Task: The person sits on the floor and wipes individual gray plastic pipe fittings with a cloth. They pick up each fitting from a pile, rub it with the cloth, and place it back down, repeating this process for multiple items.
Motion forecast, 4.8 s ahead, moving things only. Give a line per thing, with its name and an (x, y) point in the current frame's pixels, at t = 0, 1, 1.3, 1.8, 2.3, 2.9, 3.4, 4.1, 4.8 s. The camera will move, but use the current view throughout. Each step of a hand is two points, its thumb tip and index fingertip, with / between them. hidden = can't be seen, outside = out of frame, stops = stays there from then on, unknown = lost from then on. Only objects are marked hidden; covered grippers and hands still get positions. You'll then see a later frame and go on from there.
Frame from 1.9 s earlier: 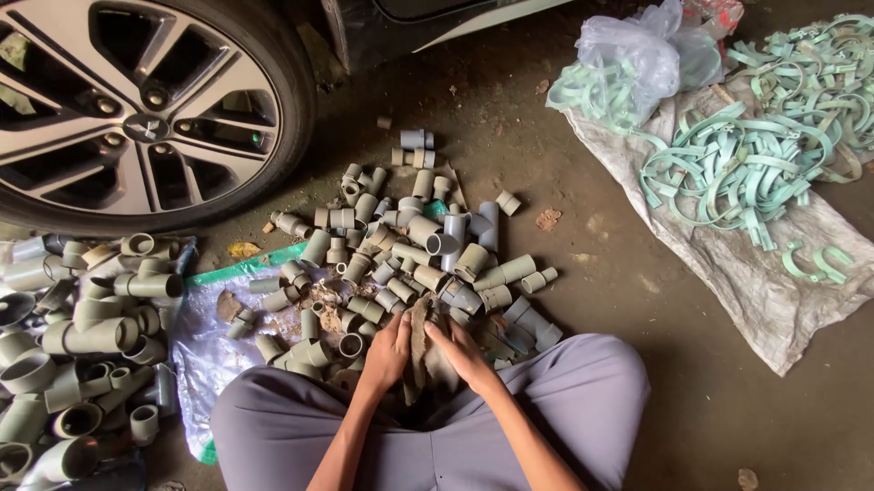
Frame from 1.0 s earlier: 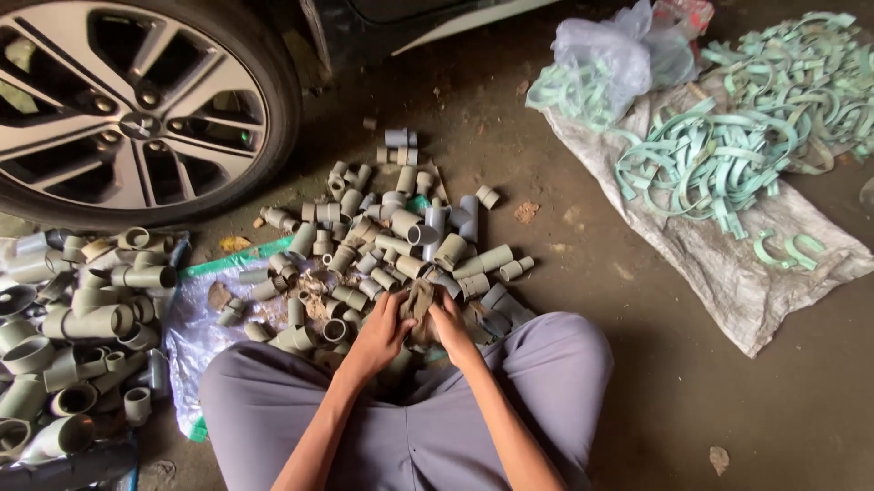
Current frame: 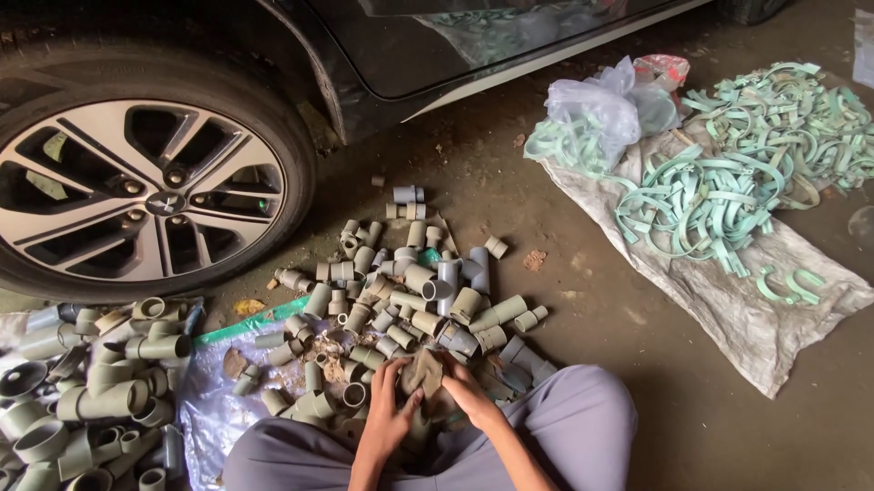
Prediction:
brown wiping cloth: (422, 375) (421, 359) (418, 361) (423, 382) (420, 384) (434, 375) (434, 424) (436, 459) (407, 399)
left hand: (421, 390)/(411, 362) (421, 371)/(412, 353) (415, 371)/(409, 357) (410, 377)/(402, 381) (401, 361)/(401, 379) (427, 379)/(420, 357) (419, 398)/(414, 378) (436, 434)/(429, 403) (393, 379)/(391, 370)
right hand: (433, 375)/(423, 352) (425, 354)/(421, 346) (421, 354)/(417, 347) (419, 373)/(410, 361) (417, 376)/(434, 346) (436, 354)/(433, 360) (437, 387)/(430, 391) (435, 414)/(444, 394) (422, 378)/(410, 371)

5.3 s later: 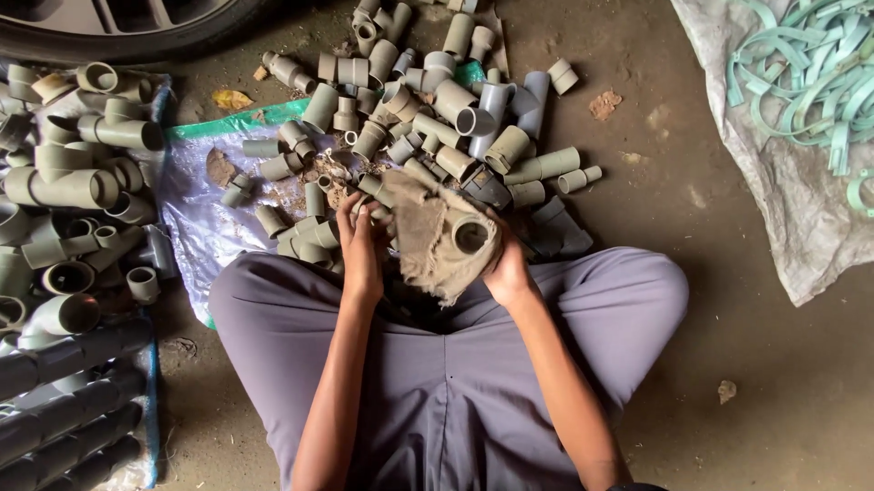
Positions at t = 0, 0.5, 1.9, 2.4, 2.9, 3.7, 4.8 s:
brown wiping cloth: (434, 239) (454, 241) (458, 249) (456, 246) (458, 247) (478, 238) (496, 229)
short gray pipe fitting: (470, 236) (456, 236) (488, 227) (484, 218) (476, 231) (442, 236) (133, 306)
left hand: (363, 210)/(358, 196) (457, 260)/(434, 211) unknown
right hand: (487, 206)/(468, 205) (483, 206)/(463, 204) (484, 211)/(469, 197) (472, 214)/(458, 203) (486, 218)/(478, 208) (484, 220)/(488, 212) (538, 203)/(536, 191)

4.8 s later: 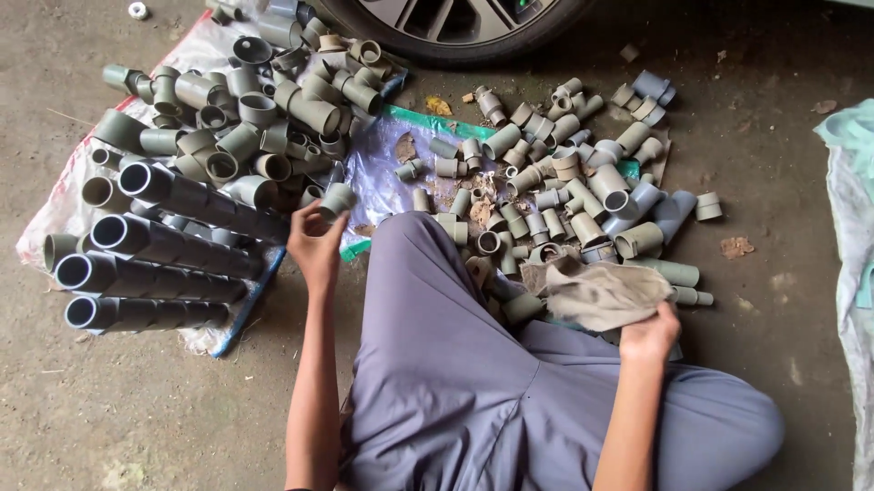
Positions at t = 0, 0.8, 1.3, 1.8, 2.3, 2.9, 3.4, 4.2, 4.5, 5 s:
brown wiping cloth: (608, 293) (607, 291) (631, 290) (629, 287) (624, 276) (619, 285) (615, 279) (615, 280) stops
wide gray pipe coupling: (545, 256) (545, 256) (545, 256) (545, 257) (555, 237) (585, 234) (571, 237) (584, 253) (592, 259) (598, 258)
left hand: (342, 211)/(312, 199) (356, 178)/(334, 147) (529, 192)/(536, 146) (565, 267)/(572, 233) (569, 254)/(582, 217) (583, 248)/(598, 207) (572, 251)/(576, 183) (575, 272)/(587, 210) (598, 269)/(603, 216) (586, 255)/(589, 244)
right hand: (659, 288)/(661, 278) (642, 282)/(645, 278) (657, 280)/(662, 279) (656, 286)/(661, 280) (666, 283)/(667, 280) (665, 295)/(661, 288) (653, 280)/(658, 275) (620, 281)/(623, 275) (629, 269)/(638, 261) (634, 270)/(644, 263)

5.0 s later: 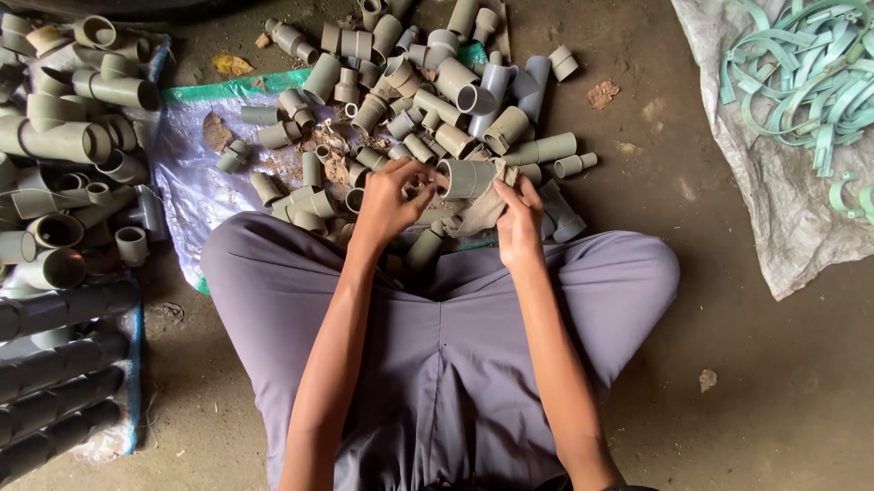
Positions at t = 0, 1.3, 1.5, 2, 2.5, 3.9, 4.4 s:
brown wiping cloth: (482, 205) (465, 208) (461, 201) (470, 209) (472, 216) (469, 220) (440, 220)
wide gray pipe coupling: (464, 179) (494, 199) (490, 184) (443, 186) (405, 192) (410, 216) (384, 205)
left hand: (439, 187)/(436, 175) (446, 236)/(447, 210) (445, 228)/(449, 205) (452, 212)/(427, 160) (397, 187)/(392, 160) (337, 174)/(380, 145) (350, 148)/(394, 141)
right hand: (494, 180)/(503, 168) (513, 199)/(511, 175) (519, 188)/(511, 162) (485, 192)/(486, 161) (496, 219)/(497, 178) (433, 257)/(422, 249) (427, 246)/(419, 254)

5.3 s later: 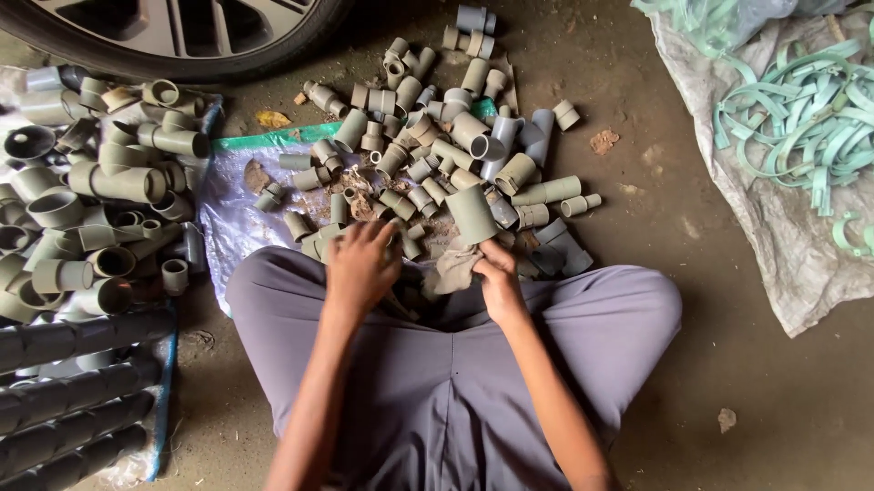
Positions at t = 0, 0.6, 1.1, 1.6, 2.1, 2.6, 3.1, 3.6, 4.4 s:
brown wiping cloth: (455, 267) (467, 265) (465, 254) (459, 256) (476, 237) (450, 279) (463, 266) (480, 244) (486, 236)
wide gray pipe coupling: (471, 215) (478, 210) (471, 209) (449, 217) (435, 233) (455, 233) (469, 230) (457, 235) (446, 214)
left hand: (396, 251)/(392, 221) (271, 301)/(228, 293) (460, 227)/(448, 208) (411, 214)/(419, 199) (402, 214)/(425, 215) (433, 236)/(434, 207) (443, 237)/(437, 207) (438, 241)/(437, 210) (430, 237)/(420, 204)
right hand: (471, 268)/(467, 241) (489, 255)/(488, 225) (461, 275)/(468, 213) (456, 280)/(450, 235) (461, 285)/(450, 267) (470, 275)/(460, 233) (484, 260)/(475, 228) (475, 263)/(464, 243) (512, 244)/(514, 238)

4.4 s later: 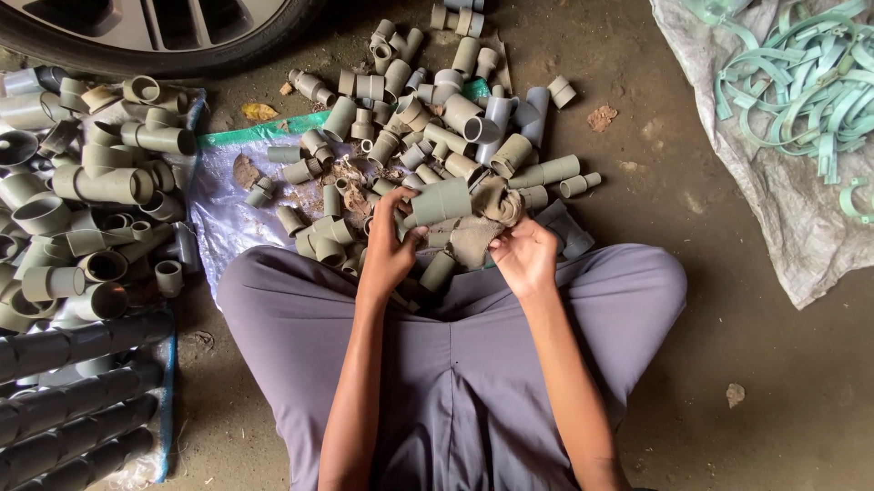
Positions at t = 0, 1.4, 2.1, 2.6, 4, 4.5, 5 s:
brown wiping cloth: (485, 222) (491, 231) (477, 225) (471, 245) (481, 211) (489, 235) (492, 199)
wide gray pipe coupling: (441, 202) (442, 216) (436, 232) (447, 245) (465, 222) (493, 217) (463, 223)
left hand: (426, 226)/(414, 192) (427, 231)/(419, 195) (447, 241)/(443, 210) (466, 259)/(445, 214) (449, 241)/(451, 207) (435, 219)/(430, 190) (437, 219)/(445, 215)
right hand: (512, 230)/(514, 223) (488, 258)/(478, 253) (487, 253)/(481, 245) (476, 253)/(467, 259) (517, 211)/(471, 215) (538, 203)/(504, 211) (492, 231)/(490, 256)

